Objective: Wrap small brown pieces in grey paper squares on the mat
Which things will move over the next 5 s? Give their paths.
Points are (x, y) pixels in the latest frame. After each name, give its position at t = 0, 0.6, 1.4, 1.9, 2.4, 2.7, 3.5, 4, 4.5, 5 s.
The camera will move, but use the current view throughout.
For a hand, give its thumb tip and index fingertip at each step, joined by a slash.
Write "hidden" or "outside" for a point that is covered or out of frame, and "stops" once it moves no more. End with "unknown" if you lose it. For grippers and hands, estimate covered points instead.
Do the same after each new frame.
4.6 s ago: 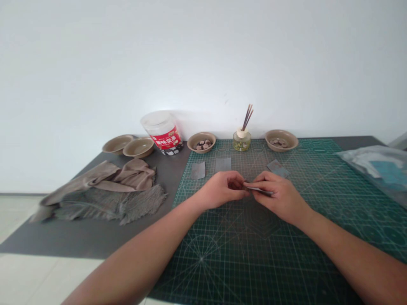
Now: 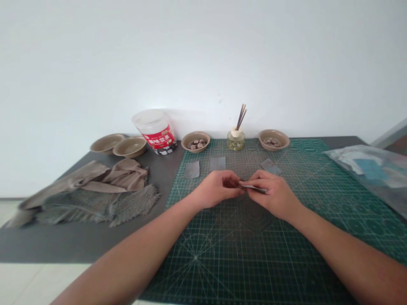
grey-brown sandpaper sheet: (254, 187) (257, 177) (245, 188) (255, 175) (243, 186) (244, 184) (245, 182) (239, 181) (248, 177) (239, 183)
left hand: (245, 195)/(243, 189) (242, 185)/(239, 179) (240, 182)/(236, 182) (242, 183)/(237, 179) (239, 185)/(234, 184) (240, 184)/(233, 184) (238, 180)/(235, 178) (236, 181)/(233, 180) (239, 179)/(231, 177) (237, 184)/(229, 183)
right hand: (248, 191)/(238, 186) (249, 184)/(246, 177) (252, 189)/(237, 172) (253, 179)/(245, 169) (251, 188)/(235, 174) (251, 187)/(238, 173) (253, 188)/(238, 172) (250, 190)/(236, 172) (255, 183)/(243, 164) (252, 191)/(238, 171)

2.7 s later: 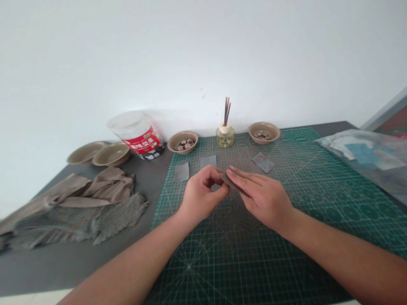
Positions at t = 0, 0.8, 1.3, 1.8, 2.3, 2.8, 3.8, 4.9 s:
grey-brown sandpaper sheet: (233, 184) (234, 182) (227, 181) (237, 176) (227, 184) (237, 176) (237, 184) (230, 199)
small brown piece: hidden (223, 175) (223, 174) (222, 173) (223, 175) (223, 176) (210, 162) (236, 187)
left hand: (229, 184)/(222, 185) (227, 179)/(224, 178) (226, 180)/(222, 181) (227, 179)/(219, 177) (226, 184)/(217, 184) (226, 182)/(215, 183) (216, 168)/(207, 168) (231, 195)/(229, 186)
right hand: (241, 186)/(225, 172) (243, 187)/(225, 172) (240, 190)/(224, 172) (245, 182)/(231, 163) (242, 190)/(224, 171) (245, 181)/(230, 163) (240, 182)/(235, 171) (238, 194)/(239, 193)

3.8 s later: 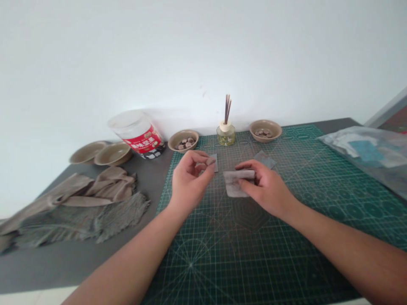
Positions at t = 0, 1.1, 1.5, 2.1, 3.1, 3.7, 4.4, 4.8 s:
grey-brown sandpaper sheet: (238, 183) (231, 197) stops
small brown piece: (211, 161) (237, 185) (233, 191) (233, 191) (236, 186) (238, 195) (235, 187) (236, 188)
left hand: (216, 167)/(208, 167) (232, 194)/(230, 185) (231, 204)/(229, 190) (230, 208)/(227, 191) stops
right hand: (241, 181)/(236, 170) (239, 193)/(240, 192) (237, 198)/(237, 199) (235, 202)/(237, 203) (238, 197)/(240, 200) (241, 201)/(245, 203) (236, 198)/(240, 200) (237, 198)/(239, 200)

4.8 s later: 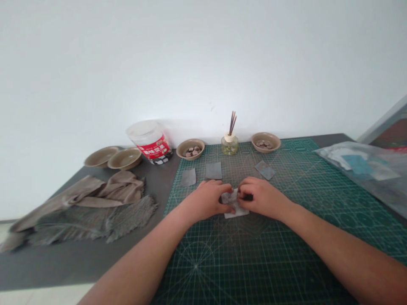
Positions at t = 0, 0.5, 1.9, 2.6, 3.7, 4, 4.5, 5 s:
grey-brown sandpaper sheet: (234, 204) (234, 204) (239, 198) (239, 194) (223, 194) (229, 170) hidden hidden
small brown piece: (239, 195) (240, 196) (259, 174) hidden hidden hidden hidden hidden
grey sandpaper square: (214, 170) (214, 170) (214, 170) (214, 170) (210, 165) (206, 157) (235, 176) (236, 175)
left hand: (234, 214)/(231, 198) (234, 213)/(231, 197) (239, 202)/(235, 184) (212, 174)/(213, 165) (208, 169)/(208, 169) (205, 161)/(204, 162) (228, 173)/(227, 177) (232, 188)/(233, 186)
right hand: (240, 204)/(242, 206) (241, 207)/(244, 209) (261, 173)/(262, 167) (243, 197)/(249, 198) (234, 196)/(233, 192) (240, 176)/(236, 171) (237, 171)/(232, 173) (240, 169)/(237, 166)

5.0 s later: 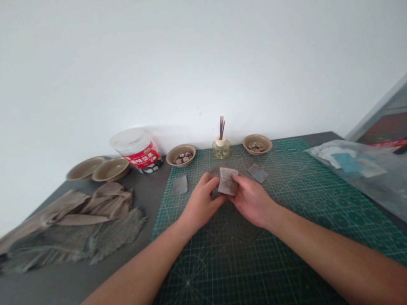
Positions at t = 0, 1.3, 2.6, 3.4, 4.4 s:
grey sandpaper square: (228, 181) (237, 180) (236, 186) stops
left hand: (224, 195)/(225, 193) (225, 191)/(221, 183) (226, 194)/(224, 186) (224, 193)/(222, 184) (224, 192)/(221, 184)
right hand: (231, 175)/(228, 172) (230, 186)/(227, 185) (229, 190)/(223, 187) (229, 190)/(229, 187) (229, 191)/(228, 181)

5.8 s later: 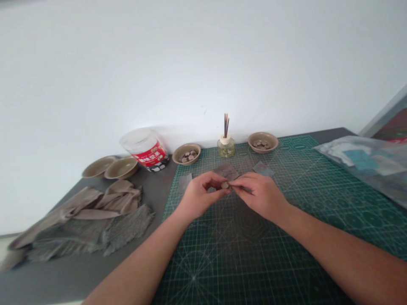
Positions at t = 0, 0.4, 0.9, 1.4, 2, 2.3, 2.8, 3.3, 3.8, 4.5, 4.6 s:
right hand: (236, 187)/(227, 186) (236, 187)/(227, 187) (236, 188)/(229, 187) (236, 189)/(229, 187) (236, 188)/(230, 187) (238, 184)/(233, 184) (235, 185)/(238, 184) (234, 186)/(232, 186) (234, 188)/(229, 188) stops

